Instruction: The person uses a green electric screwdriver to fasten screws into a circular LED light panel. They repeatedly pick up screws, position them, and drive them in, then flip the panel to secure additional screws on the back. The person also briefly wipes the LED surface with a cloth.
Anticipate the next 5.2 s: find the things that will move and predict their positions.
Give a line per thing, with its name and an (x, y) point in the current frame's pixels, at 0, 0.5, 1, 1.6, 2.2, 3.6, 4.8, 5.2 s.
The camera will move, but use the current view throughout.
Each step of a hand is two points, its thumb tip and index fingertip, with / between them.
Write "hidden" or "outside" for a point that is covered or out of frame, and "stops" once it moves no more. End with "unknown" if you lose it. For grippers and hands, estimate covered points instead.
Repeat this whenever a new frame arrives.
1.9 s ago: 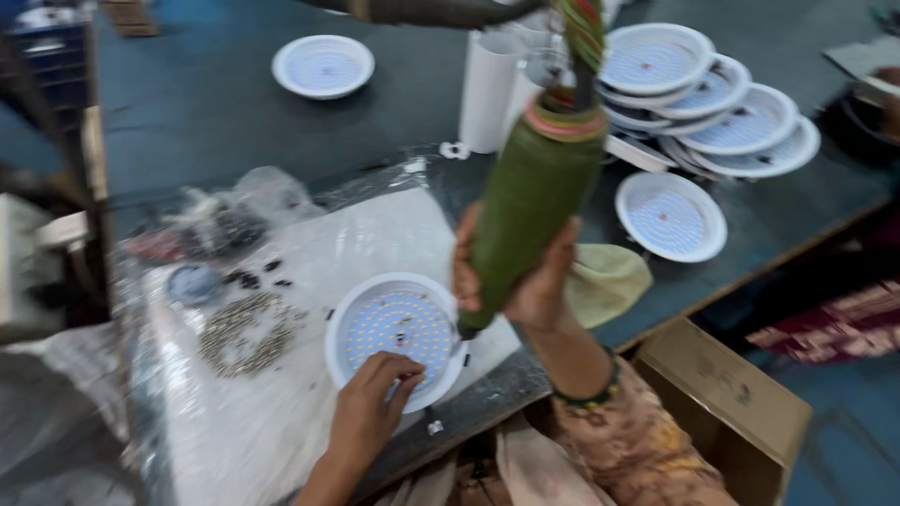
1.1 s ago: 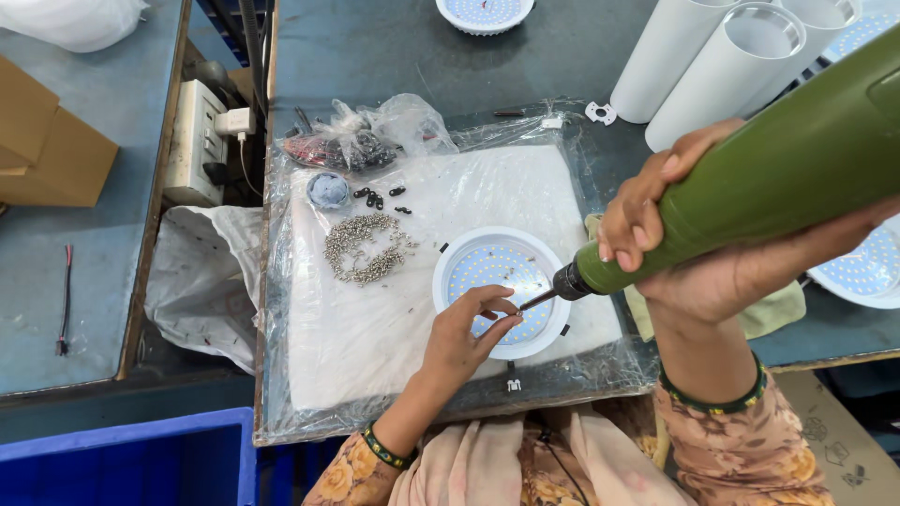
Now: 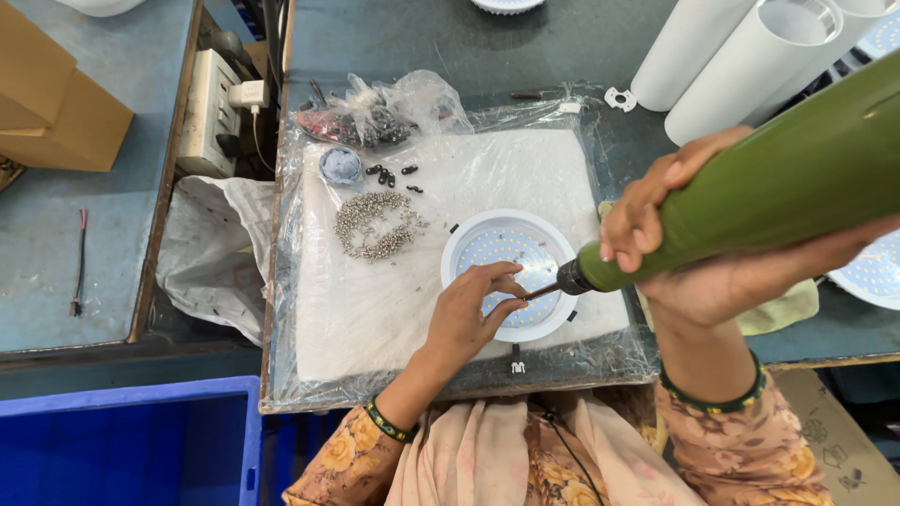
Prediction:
green electric screwdriver: (766, 183) (717, 236) (675, 250) (643, 249) (622, 201) (818, 170) (712, 144) (710, 143)
small silver screw: (523, 298) (509, 320) hidden hidden hidden hidden hidden hidden
left hand: (521, 303)/(513, 268) (504, 321)/(511, 282) (507, 326)/(507, 296) (504, 350)/(504, 325) (507, 338)/(505, 316) (543, 293)/(544, 282) (542, 273)/(545, 265) (539, 275)/(546, 268)
right hand: outside/(683, 214) (768, 304)/(605, 243) (712, 313)/(577, 255) (677, 317)/(555, 254) (680, 246)/(557, 221) outside/(733, 190) (765, 203)/(636, 171) (756, 198)/(627, 178)

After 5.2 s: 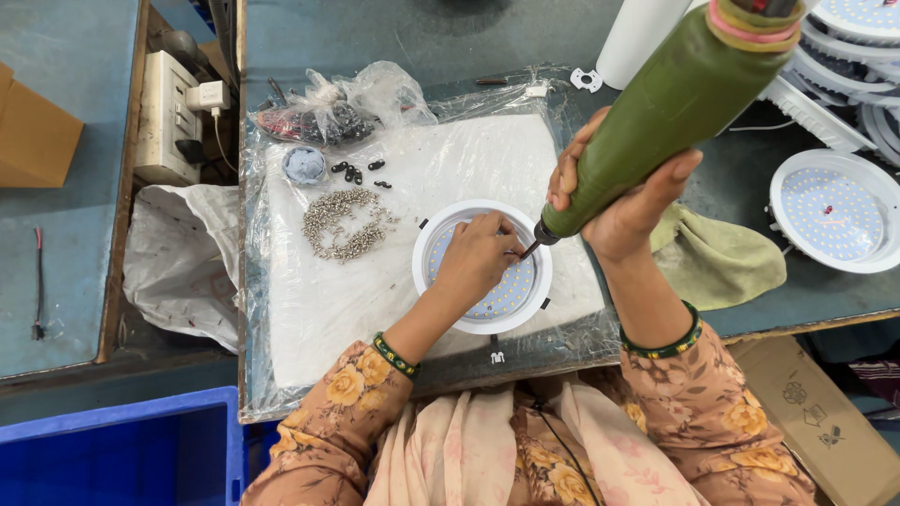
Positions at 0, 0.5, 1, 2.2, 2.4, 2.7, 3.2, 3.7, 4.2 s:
green electric screwdriver: (661, 115) (637, 119) (693, 84) (642, 92) (641, 91) (639, 93) (544, 114) (508, 138) (433, 182)
small silver screw: hidden hidden hidden (469, 266) (469, 268) (467, 268) (442, 265) hidden hidden
left hand: (514, 260)/(520, 253) (510, 273)/(507, 268) (396, 220)/(387, 212) (464, 272)/(462, 241) (468, 274)/(463, 241) (466, 273)/(461, 239) (438, 266)/(433, 229) (425, 256)/(420, 229) (434, 256)/(426, 254)
right hand: (706, 169)/(585, 156) (689, 163)/(565, 171) (774, 140)/(619, 141) (782, 134)/(577, 139) (781, 138)/(576, 140) (774, 142)/(572, 146) (595, 163)/(479, 161) (547, 188)/(457, 184) (464, 238)/(404, 208)

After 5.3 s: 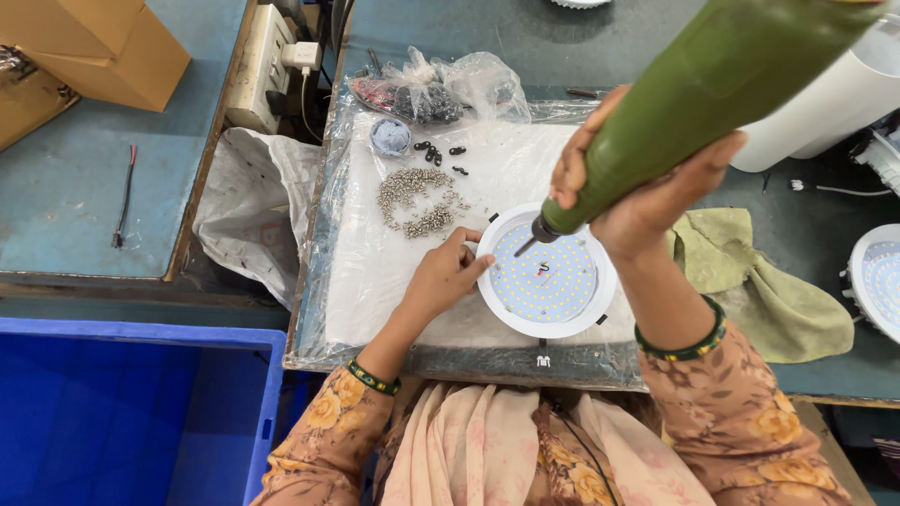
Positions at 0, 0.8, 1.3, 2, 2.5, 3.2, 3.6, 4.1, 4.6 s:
green electric screwdriver: (682, 101) (794, 123) (700, 106) (685, 109) (646, 110) (624, 112) (677, 104) (815, 126) (802, 149)
left hand: (491, 260)/(482, 243) (505, 232)/(512, 207) (508, 250)/(508, 238) (515, 252)/(513, 242) (513, 255)/(516, 236) (508, 242)/(506, 221) (501, 271)/(492, 262) (488, 272)/(494, 266) (496, 287)/(500, 266)
right hand: (754, 157)/(596, 157) (896, 186)/(694, 173) (755, 148)/(615, 133) (739, 156)/(602, 140) (692, 154)/(570, 155) (676, 151)/(555, 157) (751, 144)/(607, 148) outside/(730, 168) outside/(755, 175)

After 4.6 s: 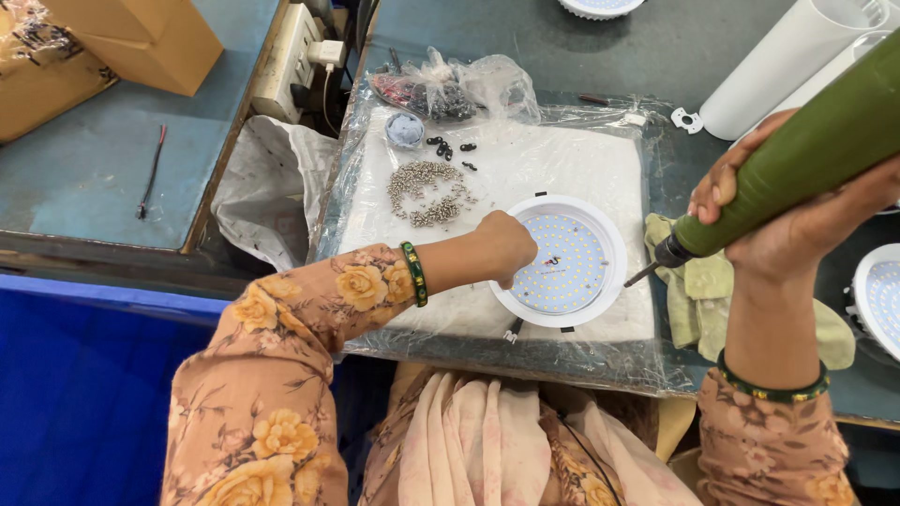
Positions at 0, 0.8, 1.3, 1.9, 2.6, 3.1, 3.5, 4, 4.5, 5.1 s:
green electric screwdriver: (802, 155) (824, 145) (818, 135) (805, 145) (793, 146) (791, 150) (794, 145) (674, 134) (612, 132) (605, 121)
small silver screw: hidden hidden (549, 241) (548, 241) (546, 246) (543, 243) (542, 239) (524, 240) (523, 241) hidden
left hand: (499, 287)/(504, 267) (522, 230)/(532, 226) (537, 240)/(548, 236) (542, 243)/(552, 240) (540, 245)/(549, 246) (535, 244)/(548, 237) (538, 243)/(545, 216) (518, 243)/(529, 205) (517, 244)/(526, 208) (514, 243)/(514, 217)
right hand: outside/(756, 180) outside/(728, 176) outside/(754, 154) outside/(752, 148) outside/(744, 150) outside/(752, 152) outside/(738, 152) (715, 185)/(600, 151) (650, 179)/(557, 151) (644, 167)/(553, 148)

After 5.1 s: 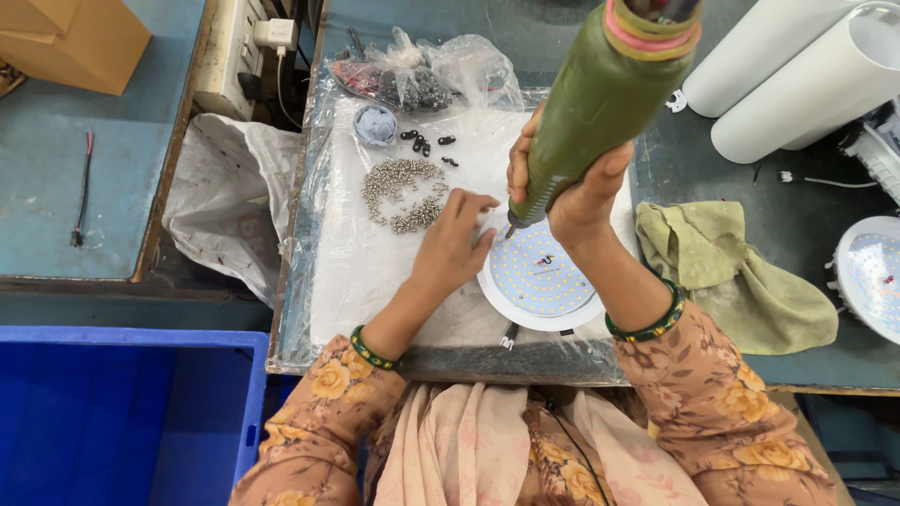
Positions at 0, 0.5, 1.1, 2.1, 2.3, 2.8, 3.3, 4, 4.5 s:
green electric screwdriver: (591, 112) (594, 103) (593, 102) (493, 122) (519, 115) (552, 120) (751, 58) outside outside
round white LED light panel: (544, 263) (545, 264) (544, 265) (534, 278) (537, 278) (538, 277) (534, 260) (564, 260) (563, 257)
left hand: (494, 235)/(493, 208) (494, 226)/(490, 218) (493, 227)/(491, 221) (474, 239)/(469, 222) (479, 239)/(475, 227) (481, 237)/(478, 225) (485, 227)/(479, 211) (550, 218)/(552, 193) (590, 271)/(586, 264)
right hand: (636, 166)/(533, 141) (643, 155)/(535, 145) (649, 140)/(533, 143) (555, 171)/(474, 162) (581, 151)/(484, 152) (606, 154)/(496, 162) (832, 115)/(658, 81) outside/(789, 173) outside/(791, 188)

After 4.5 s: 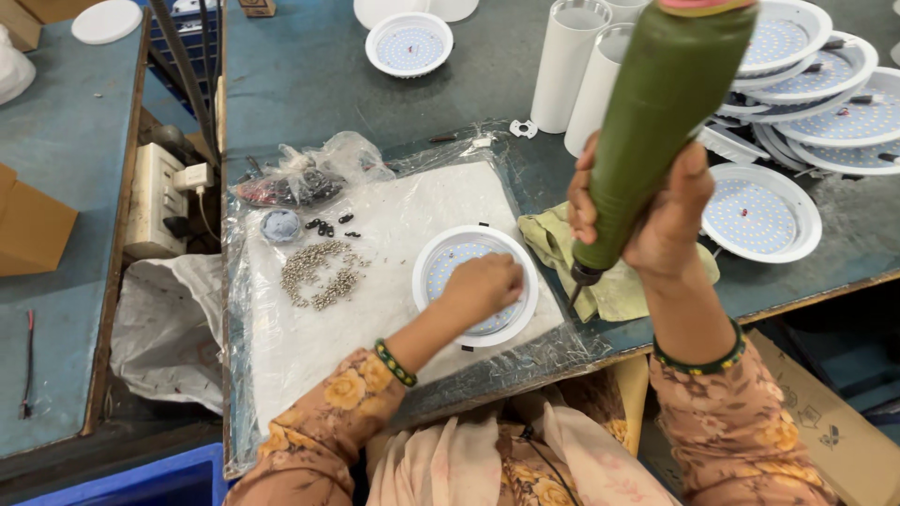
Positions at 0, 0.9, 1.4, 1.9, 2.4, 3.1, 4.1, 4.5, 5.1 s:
green electric screwdriver: (654, 134) (622, 143) (608, 150) (654, 128) (606, 127) (611, 128) (566, 174) (559, 178) (659, 175)
round white LED light panel: (474, 285) (474, 285) (474, 285) (474, 285) (480, 287) (481, 289) (478, 301) (476, 299) (498, 276)
left hand: (518, 290)/(512, 285) (503, 297)/(501, 292) (510, 297)/(509, 292) (367, 252)/(360, 248) (460, 237)/(459, 234) (456, 242)/(460, 241) (450, 257)/(450, 255) (449, 257)/(452, 253) (455, 252)/(456, 245)
right hand: (715, 155)/(589, 175) (672, 167)/(566, 172) (660, 170)/(559, 175) (712, 156)/(599, 174) (640, 155)/(555, 152) (648, 155)/(561, 162) (603, 192)/(518, 196) (592, 204)/(514, 198) (582, 219)/(590, 202)

